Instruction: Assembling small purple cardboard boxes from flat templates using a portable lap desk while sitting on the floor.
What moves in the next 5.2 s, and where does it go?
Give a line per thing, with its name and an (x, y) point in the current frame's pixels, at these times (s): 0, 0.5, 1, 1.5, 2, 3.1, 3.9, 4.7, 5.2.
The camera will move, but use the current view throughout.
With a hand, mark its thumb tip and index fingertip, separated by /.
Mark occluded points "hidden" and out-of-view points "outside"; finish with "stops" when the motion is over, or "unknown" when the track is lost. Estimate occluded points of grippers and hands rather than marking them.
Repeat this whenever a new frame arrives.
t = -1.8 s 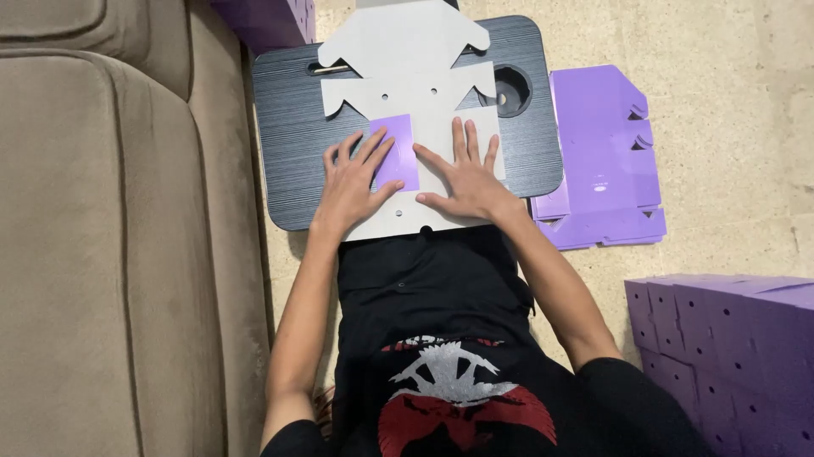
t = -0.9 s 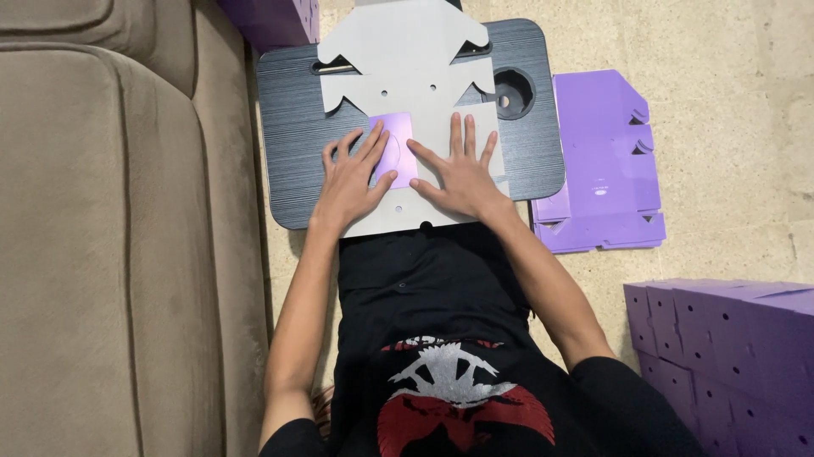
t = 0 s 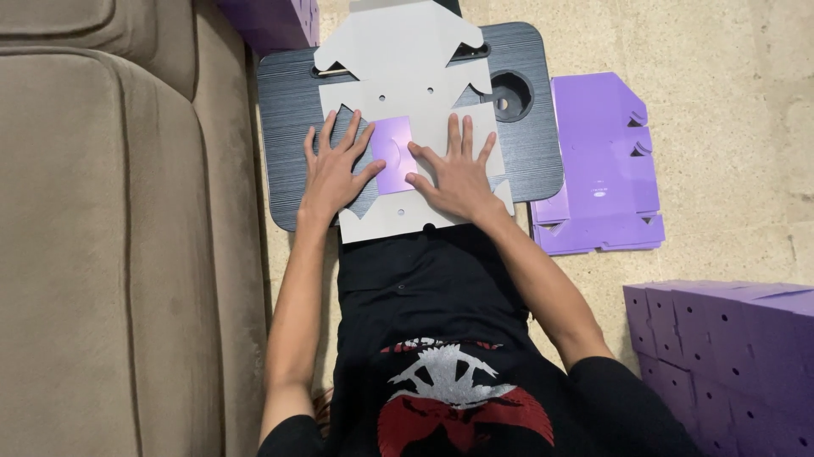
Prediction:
left hand: (387, 162)/(373, 126) (384, 155)/(383, 123) (383, 145)/(379, 124) (388, 171)/(380, 126) (388, 192)/(381, 125) (387, 192)/(382, 124) (394, 180)/(383, 121) (392, 190)/(383, 123) (387, 158)/(384, 129)

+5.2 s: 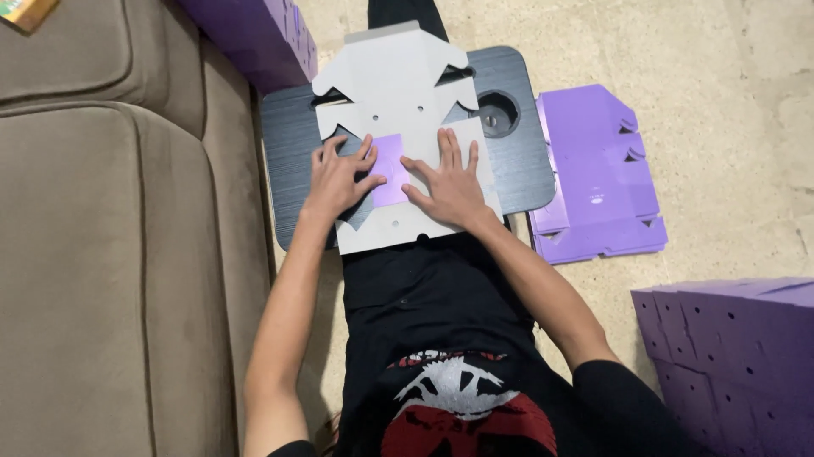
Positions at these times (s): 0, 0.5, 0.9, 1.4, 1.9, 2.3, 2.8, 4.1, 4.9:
left hand: (382, 181)/(378, 154) (382, 222)/(377, 152) (386, 196)/(380, 156) (387, 216)/(376, 137) (405, 205)/(384, 187) (406, 257)/(415, 188) (381, 192)/(384, 146) (393, 183)/(404, 167) (397, 190)/(408, 163)
right hand: (399, 186)/(402, 163) (399, 186)/(403, 162) (400, 187)/(403, 162) (399, 185)/(402, 161) (415, 174)/(417, 152) (429, 171)/(422, 157) (526, 124)/(469, 131) (411, 222)/(403, 202) (413, 225)/(402, 202)

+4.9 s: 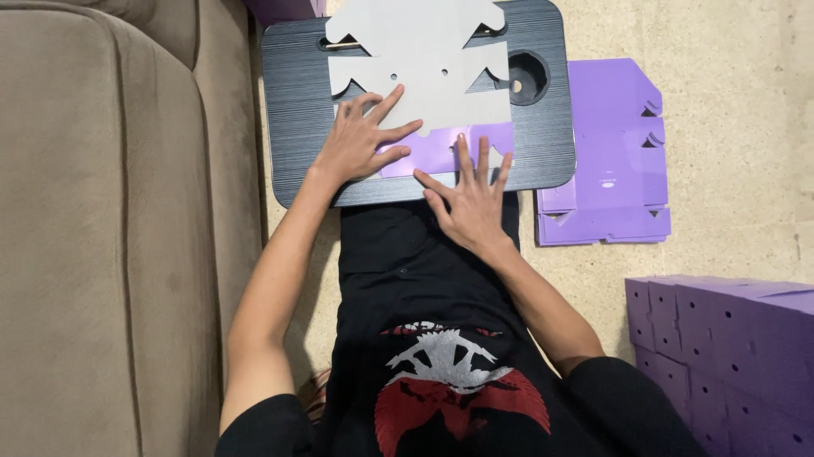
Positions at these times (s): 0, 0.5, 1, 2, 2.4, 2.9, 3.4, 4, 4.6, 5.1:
left hand: (410, 152)/(424, 123) (416, 162)/(422, 128) (415, 178)/(423, 126) (415, 183)/(422, 127) (415, 182)/(421, 127) (416, 177)/(422, 127) (401, 182)/(414, 124) (392, 183)/(413, 116) (391, 183)/(409, 113) (389, 182)/(411, 121)
right hand: (423, 192)/(414, 165) (467, 185)/(461, 174) (414, 195)/(414, 170) (428, 194)/(428, 161) (437, 181)/(437, 160) (450, 181)/(442, 171) (473, 181)/(460, 174) (477, 180)/(466, 172) (484, 179)/(472, 172) (481, 180)/(479, 171)

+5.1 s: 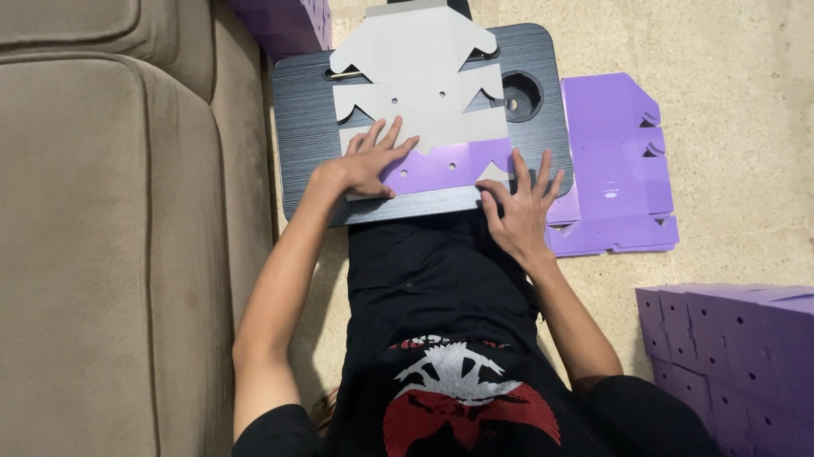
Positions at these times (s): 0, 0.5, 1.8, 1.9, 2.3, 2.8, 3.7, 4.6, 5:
flat purple and grey cardboard box template: (420, 109) (424, 110) (473, 116) (470, 116) (466, 124) (470, 130) stops
left hand: (393, 199)/(412, 141) (434, 194)/(434, 159) (361, 193)/(380, 164) (364, 205)/(378, 175) (363, 220)/(372, 188) (368, 195)/(365, 159) (370, 178)/(373, 162) (378, 184)/(371, 161) (374, 191)/(370, 160)
right hand: (481, 193)/(479, 185) (498, 173)/(531, 139) (436, 184)/(451, 147) (431, 186)/(447, 150) (415, 167)/(448, 156) (400, 180)/(404, 143) (407, 185)/(413, 159) (384, 179)/(402, 135) (376, 185)/(393, 126)

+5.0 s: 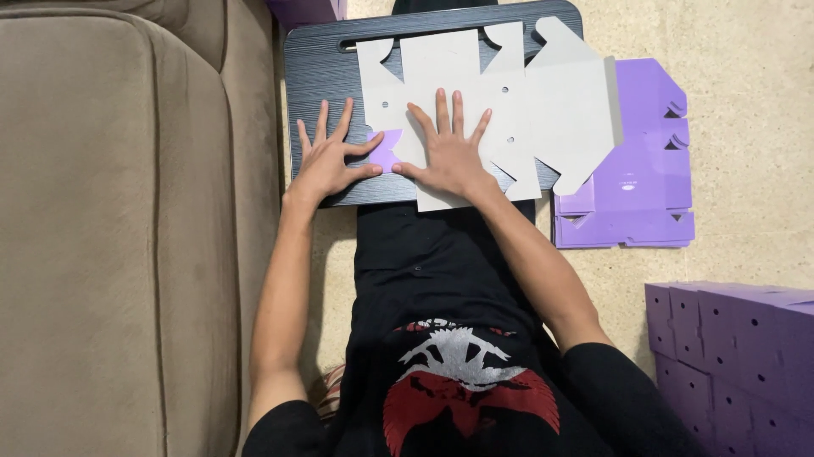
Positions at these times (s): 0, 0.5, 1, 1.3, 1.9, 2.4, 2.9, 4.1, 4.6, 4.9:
left hand: (387, 172)/(384, 140) (384, 173)/(383, 143) (388, 173)/(385, 143) (386, 172)/(386, 143) (390, 129)/(388, 93) (394, 55)/(385, 26) (385, 107)/(373, 84) (383, 105)/(378, 88) (382, 104)/(379, 81) (380, 102)/(378, 81)
right hand: (389, 166)/(410, 105) (404, 170)/(418, 113) (398, 164)/(419, 105) (403, 168)/(418, 104) (400, 157)/(421, 109) (394, 169)/(414, 115) (392, 161)/(415, 109) (390, 103)/(403, 72) (383, 108)/(388, 83) (385, 107)/(392, 88)

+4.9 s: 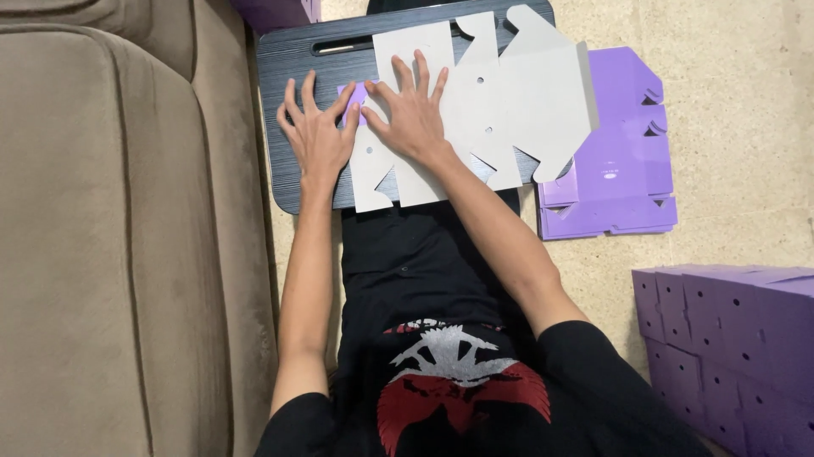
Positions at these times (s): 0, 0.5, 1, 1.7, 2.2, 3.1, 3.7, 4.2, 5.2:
left hand: (355, 103)/(352, 82) (355, 104)/(351, 81) (349, 104)/(352, 82) (355, 105)/(351, 83) (352, 102)/(351, 82) (358, 104)/(349, 82) (359, 106)/(352, 87) (359, 107)/(350, 87) (339, 68)/(324, 70)
right hand: (360, 108)/(367, 88) (362, 110)/(374, 91) (362, 110)/(368, 79) (369, 103)/(378, 93) (361, 107)/(357, 86) (366, 103)/(366, 84) (363, 104)/(370, 86) (365, 105)/(376, 85) (473, 215)/(476, 173)

